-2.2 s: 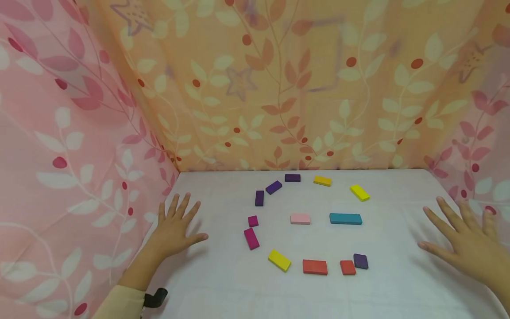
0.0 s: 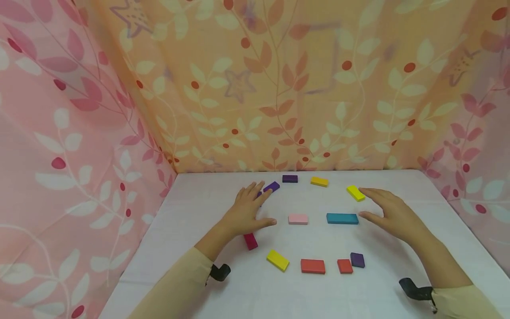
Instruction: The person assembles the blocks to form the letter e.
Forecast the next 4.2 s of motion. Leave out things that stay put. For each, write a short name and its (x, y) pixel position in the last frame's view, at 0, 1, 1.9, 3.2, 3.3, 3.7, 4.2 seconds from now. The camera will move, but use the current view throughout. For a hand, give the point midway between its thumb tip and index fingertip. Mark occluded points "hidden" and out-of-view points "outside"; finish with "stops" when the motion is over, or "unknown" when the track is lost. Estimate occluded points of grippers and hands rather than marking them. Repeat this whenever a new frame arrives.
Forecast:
light pink block: (298, 219) (298, 219) (300, 219) (310, 216) stops
left hand: (273, 207) (297, 217) (301, 218) (312, 215) stops
right hand: (360, 204) (342, 213) (338, 218) (338, 218) (337, 218) (337, 218) (334, 221)

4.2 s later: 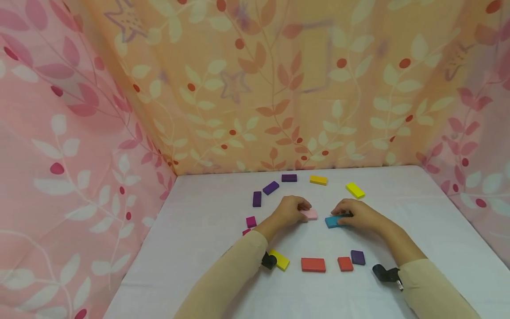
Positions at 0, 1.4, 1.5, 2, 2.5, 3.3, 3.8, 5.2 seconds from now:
long blue block: (335, 221) (327, 213) (327, 213) (327, 214) (327, 214) (327, 214) stops
left hand: (310, 214) (310, 214) (310, 214) (311, 214) (317, 214) stops
right hand: (333, 219) (324, 214) (324, 214) (324, 214) (324, 215) (325, 214) (342, 187) (357, 191)

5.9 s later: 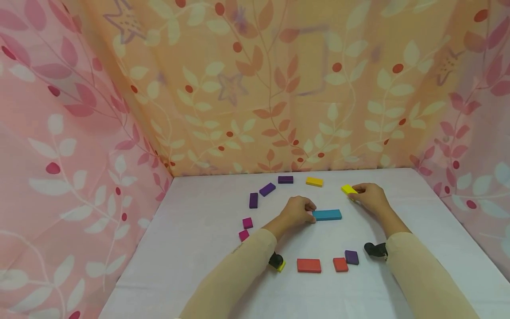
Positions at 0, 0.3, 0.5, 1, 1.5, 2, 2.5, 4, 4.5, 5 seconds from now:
bright yellow block: (349, 191) (349, 189) (346, 188) (338, 194) (335, 198) stops
right hand: (352, 192) (351, 190) (347, 190) (339, 196) (336, 200) (336, 201) (336, 203) (335, 204) stops

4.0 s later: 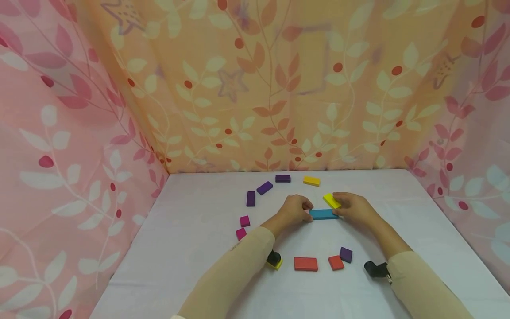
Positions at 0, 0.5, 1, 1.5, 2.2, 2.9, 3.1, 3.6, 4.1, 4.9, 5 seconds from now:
golden yellow block: (312, 182) (312, 182) (312, 182) (312, 182) (312, 182) (314, 181) (313, 182) (313, 183) (310, 191) (313, 192) (314, 193)
left hand: (313, 214) (313, 214) (313, 215) (315, 211) (311, 180) (312, 181) (311, 181) (311, 182) (307, 191) (312, 192) (311, 191)

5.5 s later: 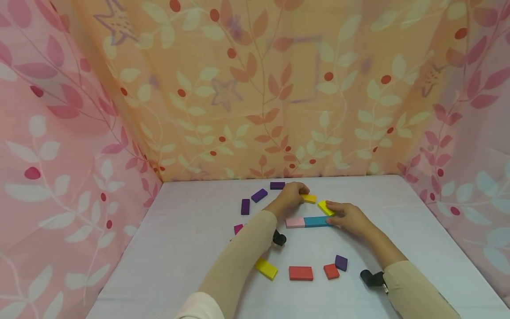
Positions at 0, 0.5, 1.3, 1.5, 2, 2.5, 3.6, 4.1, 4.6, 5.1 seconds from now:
left hand: (307, 198) (308, 197) (309, 198) (309, 197) (309, 197) (309, 197) (309, 198) (307, 198) (307, 198) (302, 188)

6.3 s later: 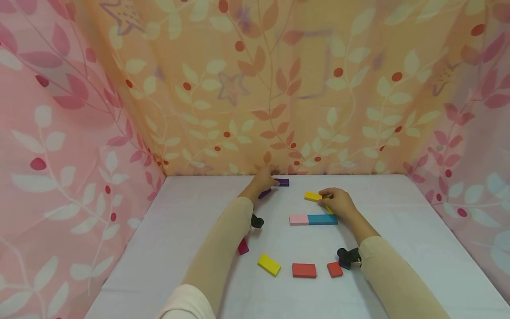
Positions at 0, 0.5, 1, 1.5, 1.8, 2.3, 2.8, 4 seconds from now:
dark purple rectangular block: (282, 183) (282, 182) (283, 183) (283, 181) (285, 178) (288, 188) (292, 195) (297, 196)
left hand: (278, 178) (277, 180) (277, 182) (278, 179) (280, 176) (282, 187) (287, 194) (292, 195)

